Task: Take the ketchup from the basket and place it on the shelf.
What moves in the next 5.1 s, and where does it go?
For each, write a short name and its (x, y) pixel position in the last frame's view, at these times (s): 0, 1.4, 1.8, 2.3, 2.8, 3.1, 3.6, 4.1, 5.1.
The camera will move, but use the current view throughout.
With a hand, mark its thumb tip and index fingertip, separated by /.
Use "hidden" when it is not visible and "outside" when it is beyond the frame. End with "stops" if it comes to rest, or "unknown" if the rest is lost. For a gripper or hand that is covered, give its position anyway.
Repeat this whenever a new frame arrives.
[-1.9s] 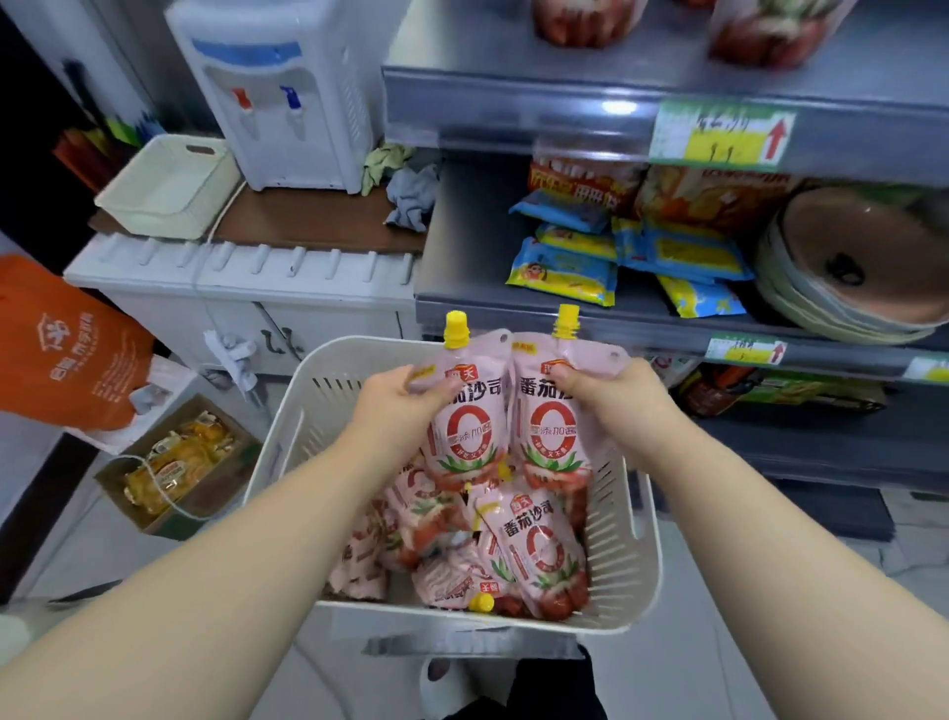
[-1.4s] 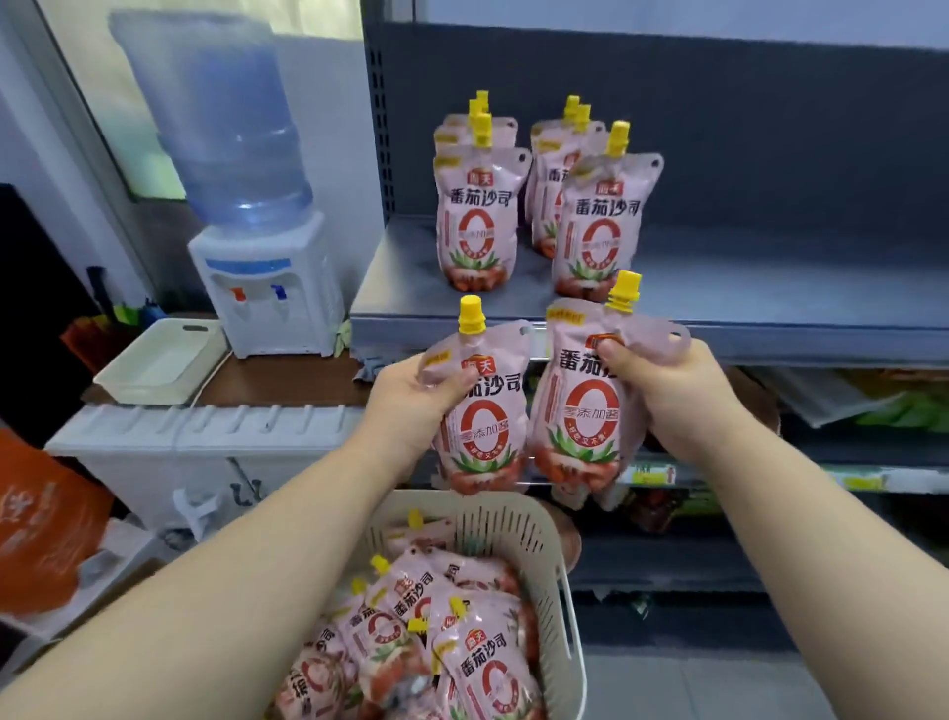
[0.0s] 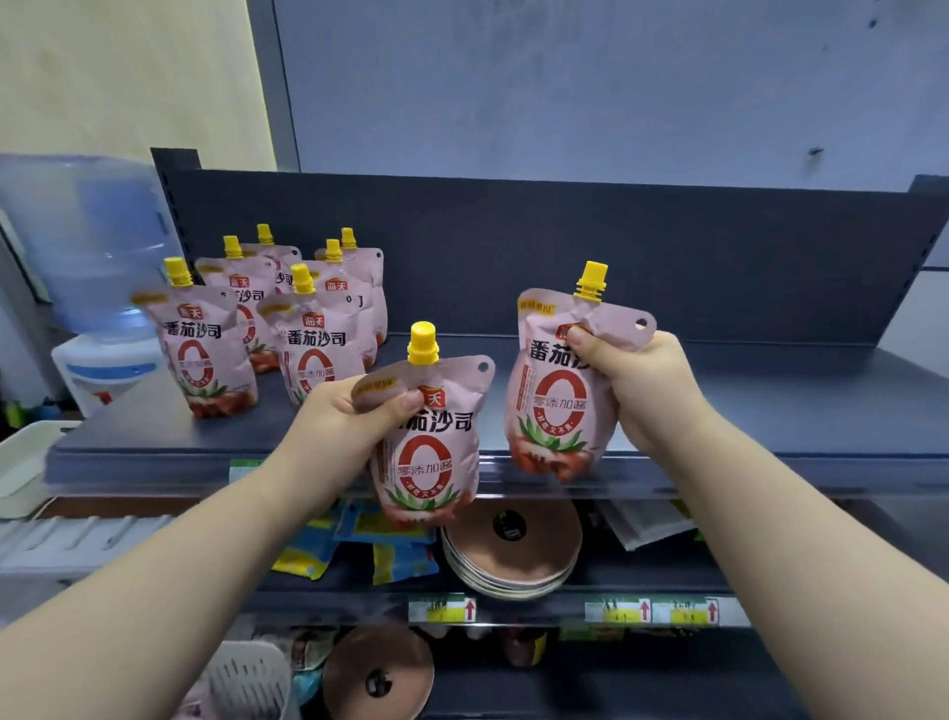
pink ketchup pouch with yellow cap: (426, 441) (450, 368) (439, 365) (439, 330) (432, 320) stops
pink ketchup pouch with yellow cap: (564, 386) (441, 291) (443, 288) (461, 281) stops
left hand: (419, 391)/(432, 390) (450, 330)/(461, 316) (442, 321)/(438, 311) (436, 297)/(429, 286) (423, 285)/(426, 279) (437, 252)/(427, 213) (448, 294)/(455, 251) (454, 401)/(457, 331) outside/(287, 701)
right hand: (566, 335)/(562, 332) (431, 272)/(435, 279) (441, 277)/(442, 273) (465, 310)/(469, 289) (506, 312)/(513, 291) (510, 311)/(517, 291) (463, 338)/(471, 301) (456, 407)/(460, 342) outside/(374, 608)

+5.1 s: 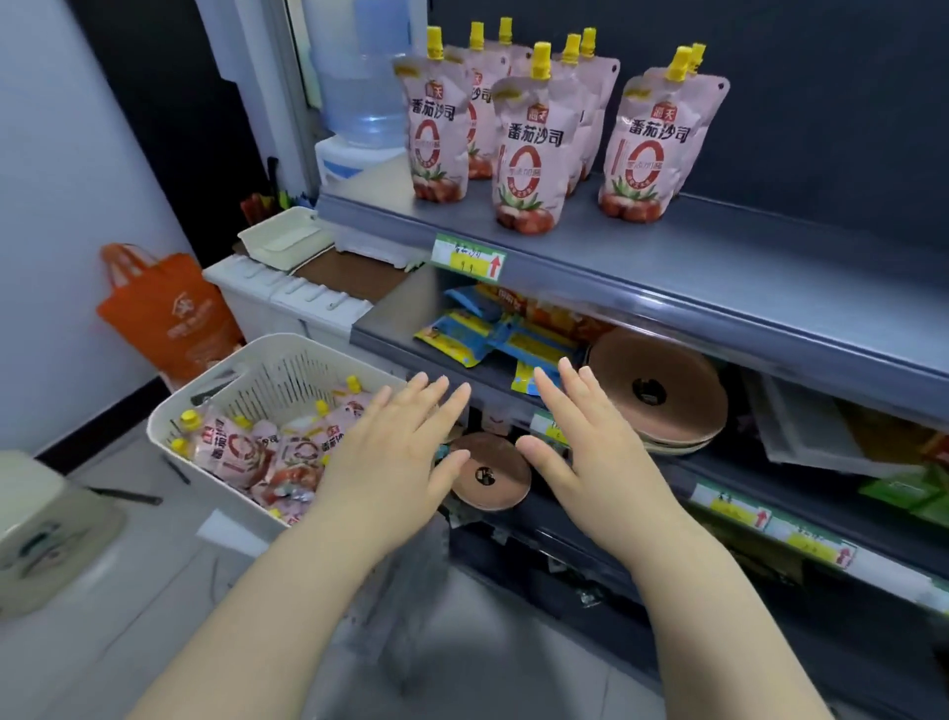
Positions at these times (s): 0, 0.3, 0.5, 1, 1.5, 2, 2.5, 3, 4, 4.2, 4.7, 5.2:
pink ketchup pouch with yellow cap: hidden hidden (356, 519) (356, 519) (356, 519) (356, 519) (356, 519) (348, 514) (293, 453) (291, 447) (273, 437) (279, 442)
left hand: (460, 452)/(451, 400) (351, 413)/(353, 362) (282, 384)/(305, 332) (277, 394)/(300, 365) (283, 388)/(302, 354) (225, 353)/(275, 327) (247, 404)/(293, 384) (236, 439)/(271, 422) (315, 418)/(318, 410) (315, 405)/(313, 402) (304, 395)/(305, 394) (310, 400)/(311, 401)
right hand: (515, 433)/(532, 358) (388, 394)/(409, 329) (319, 377)/(348, 321) (306, 380)/(340, 334) (320, 373)/(350, 331) (300, 392)/(344, 366) (295, 447)/(345, 434) (356, 477)/(388, 472) (316, 424)/(328, 422) (315, 427)/(317, 418) (353, 460)/(368, 451) (338, 477)/(372, 454)

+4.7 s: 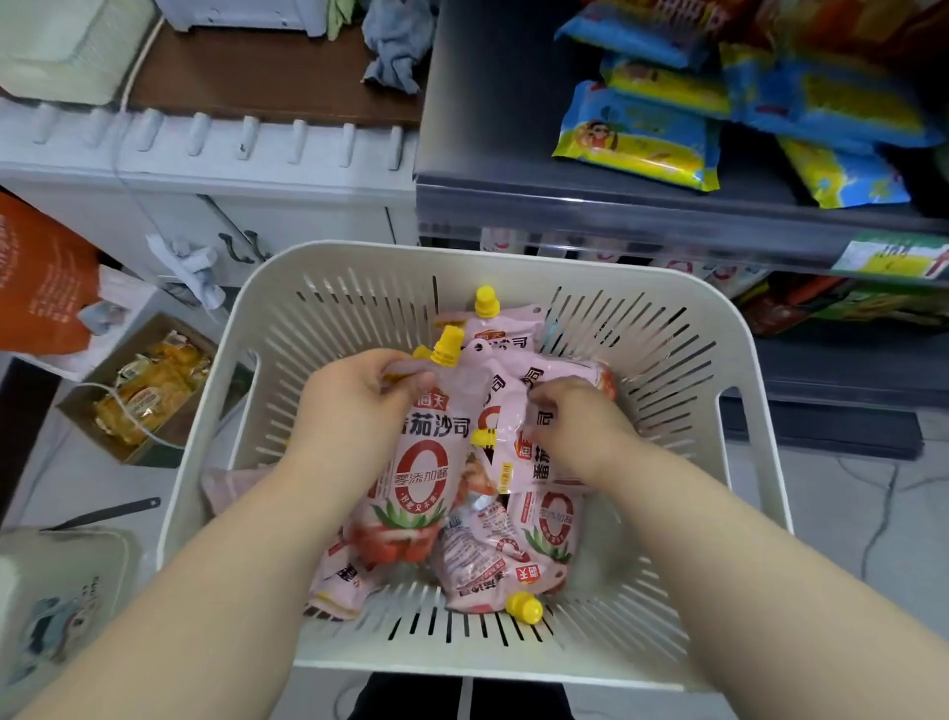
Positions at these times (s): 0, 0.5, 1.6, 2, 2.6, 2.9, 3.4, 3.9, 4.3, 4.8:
pink ketchup pouch with yellow cap: (420, 468) (429, 466) (425, 462) (431, 479) (441, 443) (446, 469) (443, 509) (430, 388) outside hidden
pink ketchup pouch with yellow cap: (526, 453) (525, 440) (536, 442) (530, 397) (540, 404) (548, 405) (552, 402) (600, 359) hidden hidden
left hand: (432, 367)/(442, 367) (444, 370)/(454, 372) (434, 361)/(446, 363) (472, 384)/(466, 379) (435, 372)/(440, 361) (466, 399)/(459, 397) (493, 452)/(465, 439) (430, 295)/(408, 296) unknown
right hand: (528, 421)/(527, 391) (513, 452)/(534, 393) (522, 433)/(517, 413) (544, 351)/(551, 359) (544, 363)/(553, 361) (533, 369)/(546, 372) (539, 363)/(548, 368) (628, 287)/(633, 283) unknown

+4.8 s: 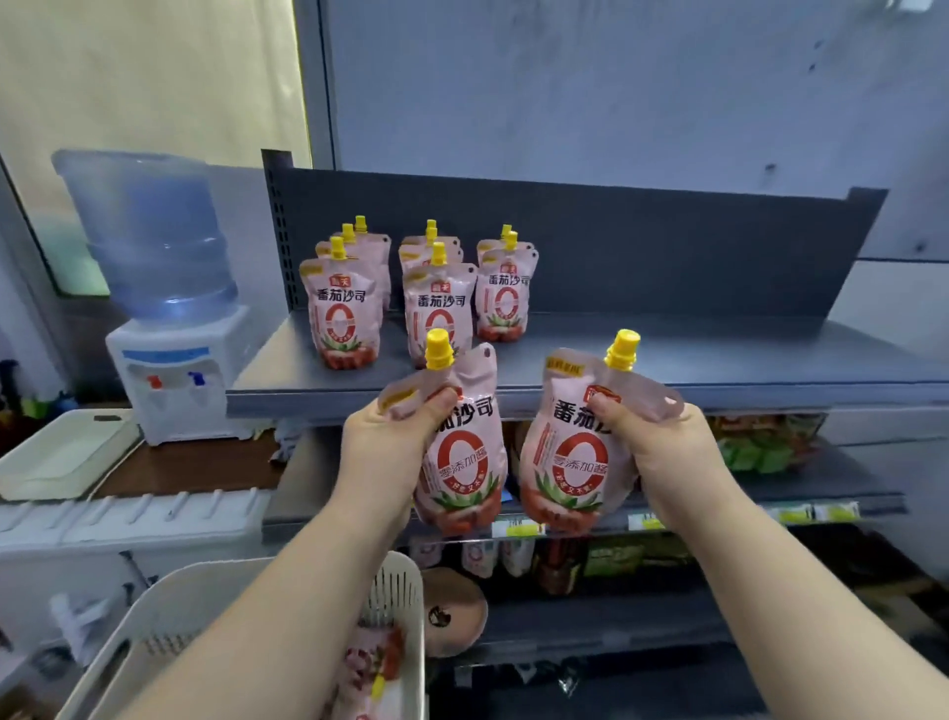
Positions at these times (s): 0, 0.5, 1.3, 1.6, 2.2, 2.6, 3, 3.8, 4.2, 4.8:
pink ketchup pouch with yellow cap: (457, 445) (577, 435) (517, 322) (524, 318) (518, 325) stops
pink ketchup pouch with yellow cap: (581, 445) (755, 457) (643, 334) (620, 314) (610, 284) (602, 298) (567, 287) stops
left hand: (453, 393)/(449, 384) (610, 377)/(610, 367) (531, 277)/(527, 268) (524, 270)/(527, 268) (556, 278)/(553, 269) (580, 250)/(572, 250) (577, 227)/(573, 230) (572, 219)/(567, 222) (579, 219)/(573, 216) (591, 228)/(579, 213)
right hand: (590, 396)/(586, 391) (787, 399)/(783, 399) (659, 288)/(653, 289) (631, 275)/(632, 274) (621, 248)/(619, 250) (598, 258)/(600, 267) (572, 248)/(570, 248) (568, 247)/(567, 245) (576, 247)/(569, 246) (593, 239)/(589, 213)

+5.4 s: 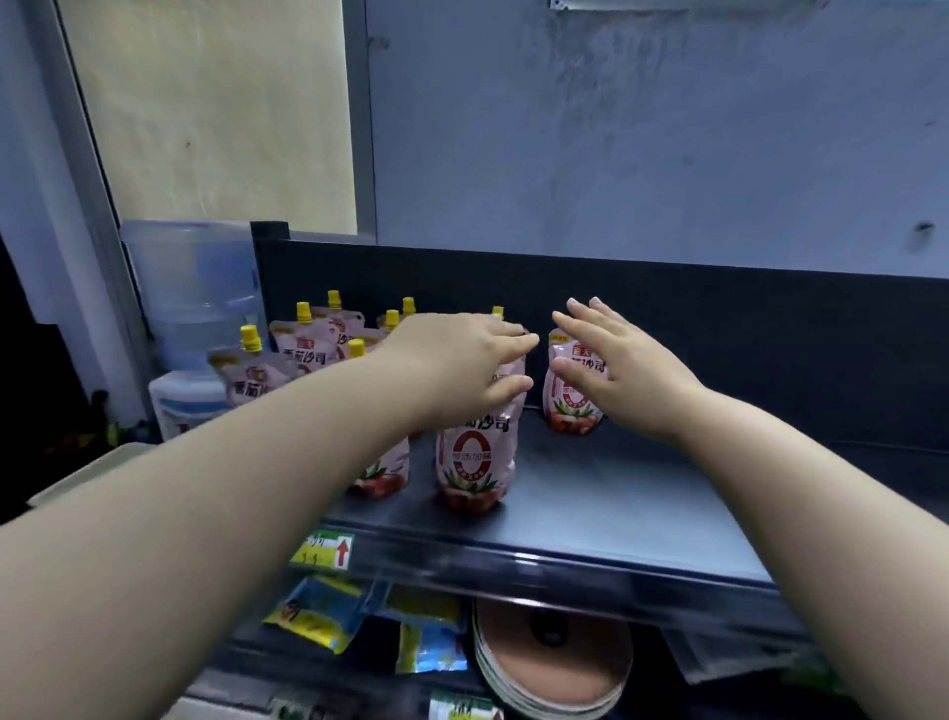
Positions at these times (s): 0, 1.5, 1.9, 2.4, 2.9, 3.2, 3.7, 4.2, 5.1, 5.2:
left hand: (541, 365)/(553, 317) outside outside outside outside outside outside outside outside outside
right hand: (550, 356)/(552, 303) outside outside outside outside outside outside outside unknown

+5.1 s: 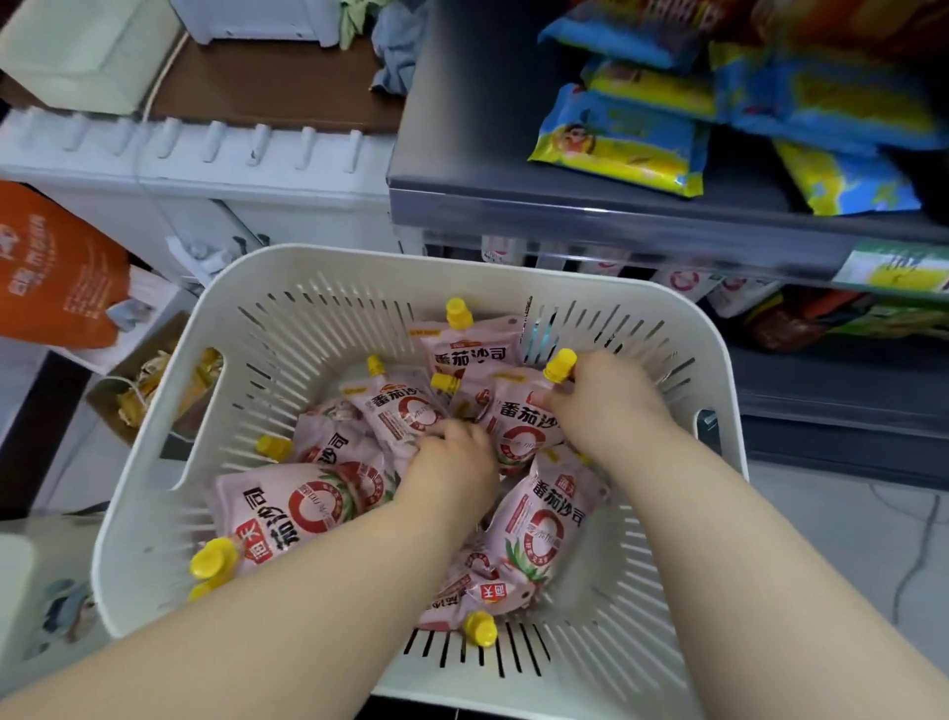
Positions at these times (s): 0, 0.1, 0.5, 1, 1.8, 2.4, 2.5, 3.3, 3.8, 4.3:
pink ketchup pouch with yellow cap: (518, 425) (522, 424) (518, 420) (513, 423) (511, 426) (511, 422) (511, 422) (502, 420) (532, 435) (537, 423)
pink ketchup pouch with yellow cap: (406, 416) (406, 416) (406, 416) (406, 416) (415, 432) (411, 442) (410, 442) (439, 451) (463, 455) (474, 453)
left hand: (476, 459)/(464, 436) (473, 454)/(465, 434) (423, 408)/(424, 386) (426, 454)/(456, 422) (458, 475)/(455, 462) (423, 519)/(454, 492) (410, 542)/(411, 527) (415, 378)/(410, 379) (453, 420)/(461, 406) (481, 418)/(481, 399)

